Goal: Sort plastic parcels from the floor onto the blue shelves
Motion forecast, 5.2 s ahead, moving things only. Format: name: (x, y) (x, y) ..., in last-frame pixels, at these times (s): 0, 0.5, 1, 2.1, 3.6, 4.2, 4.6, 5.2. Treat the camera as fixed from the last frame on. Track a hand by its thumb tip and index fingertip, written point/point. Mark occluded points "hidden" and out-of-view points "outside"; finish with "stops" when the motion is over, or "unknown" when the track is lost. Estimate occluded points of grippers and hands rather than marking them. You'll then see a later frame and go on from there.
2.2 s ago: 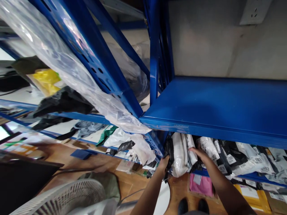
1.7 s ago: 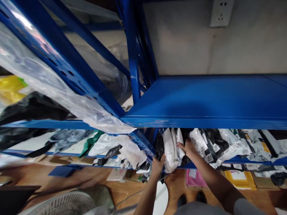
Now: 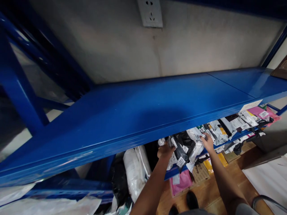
small crumpled white parcel: (167, 148) (166, 148) (166, 148) (175, 144) (175, 144) (175, 144) (175, 144) hidden
light grey parcel labelled 1003: (196, 139) (194, 138) (193, 137) (189, 134) (190, 132) (190, 132) (190, 132) hidden
left hand: (173, 147)/(166, 144) (167, 153)/(170, 151) (167, 151)/(170, 150) (205, 143)/(203, 134) (203, 133)/(201, 134) (204, 140)/(205, 136) (209, 135)/(201, 133) (199, 134)/(199, 131)
right hand: (201, 137)/(201, 134) (198, 138)/(201, 135) (199, 129)/(200, 126) (197, 129)/(194, 126) (205, 145)/(204, 145) (209, 144)/(207, 145) (239, 126)/(243, 128) (230, 121)/(235, 120)

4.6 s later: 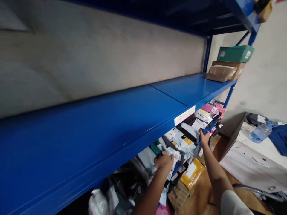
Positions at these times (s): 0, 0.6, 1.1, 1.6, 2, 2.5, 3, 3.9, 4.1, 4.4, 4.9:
magenta plastic parcel: (209, 109) (209, 109) (209, 109) (209, 109) (209, 109) (209, 109) (207, 110) (206, 112) (207, 111) (206, 112) (205, 114)
green plastic parcel: hidden hidden hidden hidden hidden (211, 99) (211, 99) (211, 105) (214, 103) (212, 105) (211, 108)
left hand: (171, 155)/(164, 156) (161, 158)/(163, 153) (165, 156)/(167, 150) (169, 160)/(168, 147) (173, 152)/(170, 147) (210, 112)/(210, 107) (211, 107)/(208, 110) (206, 107)/(206, 109) (208, 107)/(211, 102) (208, 108)/(208, 107) (208, 113)/(208, 111)
right hand: (201, 129)/(206, 129) (194, 127)/(199, 123) (196, 126)/(199, 124) (211, 123)/(210, 125) (216, 135)/(217, 136) (212, 114)/(212, 112) (211, 112)/(209, 111) (208, 114)/(206, 113) (207, 116)/(206, 114) (210, 115)/(208, 114) (211, 115)/(209, 114)

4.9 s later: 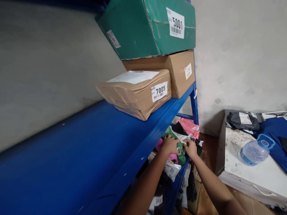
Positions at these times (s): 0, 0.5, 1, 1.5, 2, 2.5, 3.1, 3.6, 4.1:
green plastic parcel: (178, 147) (183, 152) hidden hidden hidden hidden hidden hidden hidden
left hand: (177, 152)/(178, 144) (182, 146)/(181, 137) outside unknown
right hand: (185, 144)/(182, 143) (188, 142)/(186, 141) (171, 191)/(175, 183) unknown

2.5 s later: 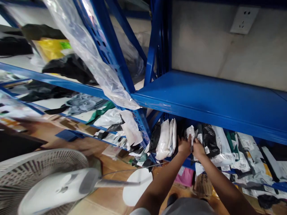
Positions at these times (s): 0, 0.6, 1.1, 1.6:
left hand: (190, 150)/(189, 135) (164, 148)/(166, 141) (162, 143)/(159, 136) (157, 143)/(152, 140)
right hand: (194, 150)/(190, 144) (182, 135)/(179, 129) (178, 140)/(178, 141) (170, 134)/(175, 124)

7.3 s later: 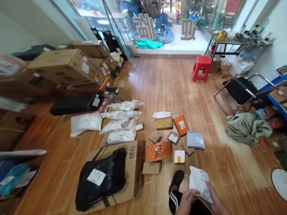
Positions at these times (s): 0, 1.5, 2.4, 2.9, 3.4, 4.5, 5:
white plastic parcel with red mark: (200, 182) outside hidden outside outside outside outside

